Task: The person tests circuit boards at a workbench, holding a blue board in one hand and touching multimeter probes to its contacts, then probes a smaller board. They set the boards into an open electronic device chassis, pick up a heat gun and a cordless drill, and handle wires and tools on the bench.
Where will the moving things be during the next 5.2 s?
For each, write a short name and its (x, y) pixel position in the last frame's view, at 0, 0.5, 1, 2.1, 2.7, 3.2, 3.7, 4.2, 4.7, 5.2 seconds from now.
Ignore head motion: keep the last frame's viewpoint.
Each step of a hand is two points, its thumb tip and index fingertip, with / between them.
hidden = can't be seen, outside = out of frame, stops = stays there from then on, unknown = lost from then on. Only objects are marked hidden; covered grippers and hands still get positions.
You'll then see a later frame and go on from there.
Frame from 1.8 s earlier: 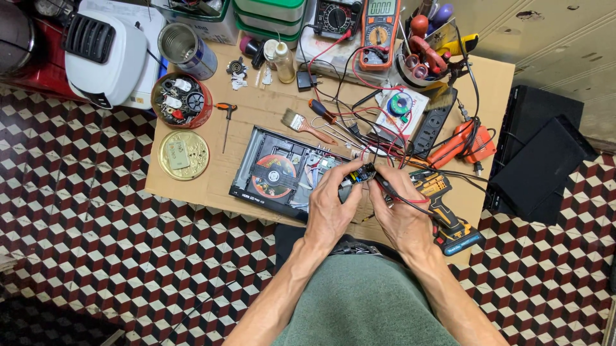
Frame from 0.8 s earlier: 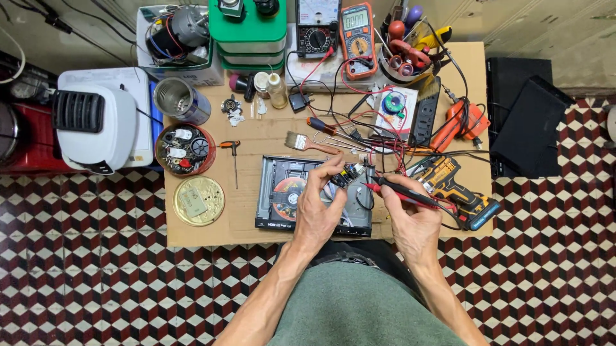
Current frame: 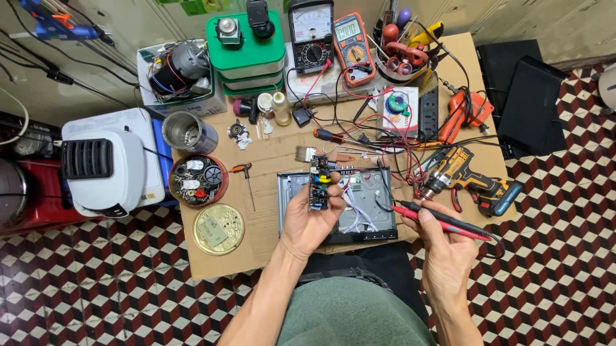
small blue circuit board: (321, 182) (324, 175) (324, 176) (326, 179) (327, 178) (328, 179) (327, 180) (328, 183) (346, 193) (341, 191)
red and black multimeter probes: (438, 220) (430, 206) (427, 205) (424, 208) (437, 215) (428, 227) (560, 297) hidden hidden hidden
left hand: (310, 182)/(332, 170) (315, 173)/(339, 160) (317, 171)/(338, 160) (318, 176)/(338, 165) (319, 176)/(337, 168) (319, 176)/(338, 168) (318, 178)/(334, 175) (320, 182)/(336, 182) (332, 173)/(352, 186) (319, 171)/(349, 187)
right hand: (425, 213)/(424, 202) (417, 200)/(416, 189) (416, 199)/(416, 188) (414, 203)/(411, 195) (433, 211)/(426, 202) (431, 214)/(422, 201) (563, 269)/(555, 275) (580, 342)/outside unknown

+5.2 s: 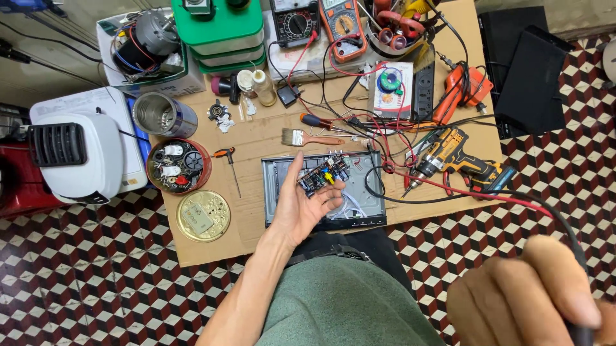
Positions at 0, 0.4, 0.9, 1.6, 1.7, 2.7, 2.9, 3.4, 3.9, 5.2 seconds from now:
small blue circuit board: (322, 175) (311, 157) (295, 160) (293, 155) (297, 149) (327, 177) (329, 180) (337, 167) (341, 164) (346, 167)
red and black multimeter probes: hidden (419, 206) (384, 176) (387, 183) (397, 181) (380, 190) (381, 188) (382, 188) (381, 193) (367, 216)
left hand: (297, 155)/(331, 170) (304, 159)/(331, 162) (302, 166)/(287, 142) (303, 170)/(290, 132) (299, 172)/(293, 134) (318, 174)/(326, 154) (318, 176)/(325, 160) (332, 179)/(329, 156) (331, 176)/(330, 158) (327, 177)/(332, 155)

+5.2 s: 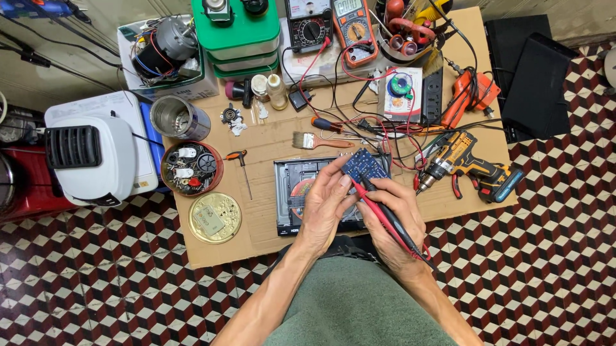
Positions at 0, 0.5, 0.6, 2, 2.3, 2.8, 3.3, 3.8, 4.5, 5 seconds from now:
small blue circuit board: (364, 170) (364, 171) (364, 171) (364, 172) (363, 169) (358, 167) (358, 169) (339, 177) (339, 169) (337, 168)
red and black multimeter probes: (387, 217) (386, 216) (384, 217) (378, 218) (378, 211) (377, 209) (392, 211) (422, 207) (402, 216) (396, 216)
left hand: (346, 179)/(350, 159) (344, 180)/(349, 159) (344, 180)/(349, 159) (344, 180)/(349, 162) (344, 175)/(348, 158) (341, 174)/(347, 158) (341, 173)/(348, 158) (338, 177)/(335, 155) (332, 171)/(328, 154) (331, 170)/(332, 153)
right hand: (359, 205)/(371, 192) (359, 203)/(370, 192) (359, 203)/(369, 193) (356, 205)/(366, 193) (358, 199)/(365, 188) (355, 197)/(363, 187) (365, 198)/(374, 189) (396, 190)/(400, 184) (375, 205)/(379, 195) (371, 206)/(374, 198)

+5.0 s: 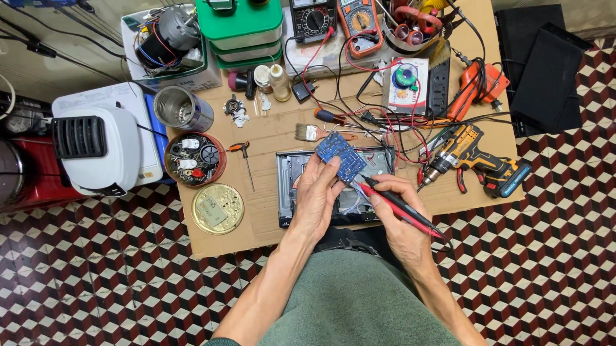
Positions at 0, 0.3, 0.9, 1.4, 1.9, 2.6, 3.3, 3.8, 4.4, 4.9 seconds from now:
small blue circuit board: (341, 158) (340, 158) (340, 163) (360, 163) (354, 171) (355, 182) (356, 181) (354, 185) (354, 185) (348, 177)
red and black multimeter probes: (400, 208) (400, 207) (407, 192) (403, 192) (405, 197) (403, 198) stops
left hand: (334, 160)/(336, 142) (333, 161)/(335, 145) (343, 160)/(332, 154) (347, 158)/(340, 159) (353, 168)/(347, 155) (367, 186)/(354, 165) (340, 167)/(351, 168) (346, 171)/(354, 173) (343, 170)/(356, 172) (336, 172)/(339, 155)
right hand: (374, 198)/(378, 189) (373, 199)/(377, 189) (386, 181)/(379, 184) (373, 183)/(377, 173) (388, 177)/(378, 171) (387, 178)/(370, 172) (383, 180)/(374, 175) (374, 185)/(373, 181) (376, 186)/(373, 180) (379, 188)/(372, 177)

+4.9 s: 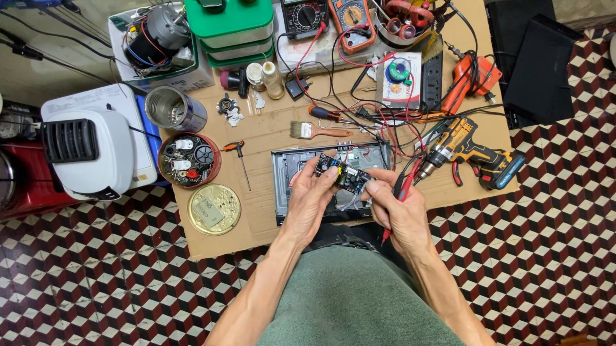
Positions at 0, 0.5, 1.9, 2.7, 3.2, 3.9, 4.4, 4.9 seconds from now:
small blue circuit board: (344, 174) (345, 173) (345, 173) (346, 166) (348, 168) (355, 183) (355, 186) (354, 197)
left hand: (330, 170)/(333, 152) (337, 173)/(329, 147) (339, 169)/(332, 148) (340, 160)/(328, 135) (340, 163)/(335, 144) (345, 175)/(354, 179) (338, 172)/(347, 168) (350, 185)/(356, 173)
right hand: (374, 185)/(367, 173) (369, 188)/(370, 174) (379, 183)/(370, 176) (371, 189)/(366, 181) (374, 187)/(369, 187) (372, 189)/(366, 177) (374, 185)/(370, 176) (374, 185)/(364, 181)

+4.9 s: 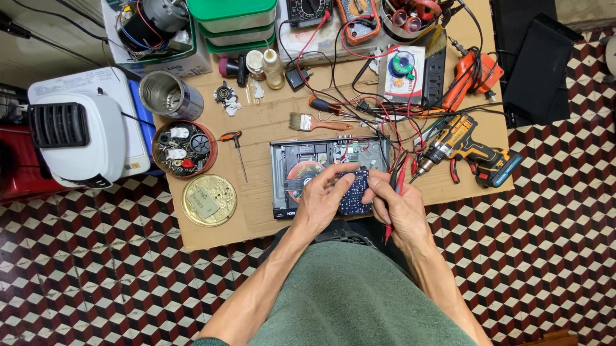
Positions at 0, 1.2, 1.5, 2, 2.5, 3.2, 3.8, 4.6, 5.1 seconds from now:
small blue circuit board: (354, 191) (354, 185) (352, 181) (348, 184) (338, 187) (339, 191) stops
red and black multimeter probes: (396, 194) (392, 190) (388, 191) (386, 192) (383, 191) (392, 193) (391, 193) (388, 193) (391, 188)
left hand: (351, 178)/(357, 167) (356, 181)/(348, 157) (346, 177)/(343, 156) (339, 173)/(347, 156) (328, 170)/(349, 164) (326, 169)/(353, 169) (327, 169)/(350, 176) (329, 170)/(350, 176) (336, 171)/(349, 173)
right hand: (375, 179)/(365, 175) (368, 180)/(365, 173) (362, 179)/(358, 169) (360, 181)/(354, 170) (356, 184)/(349, 171) (368, 180)/(364, 174) (366, 181)/(363, 175) (366, 182)/(360, 180) (367, 182)/(363, 185)

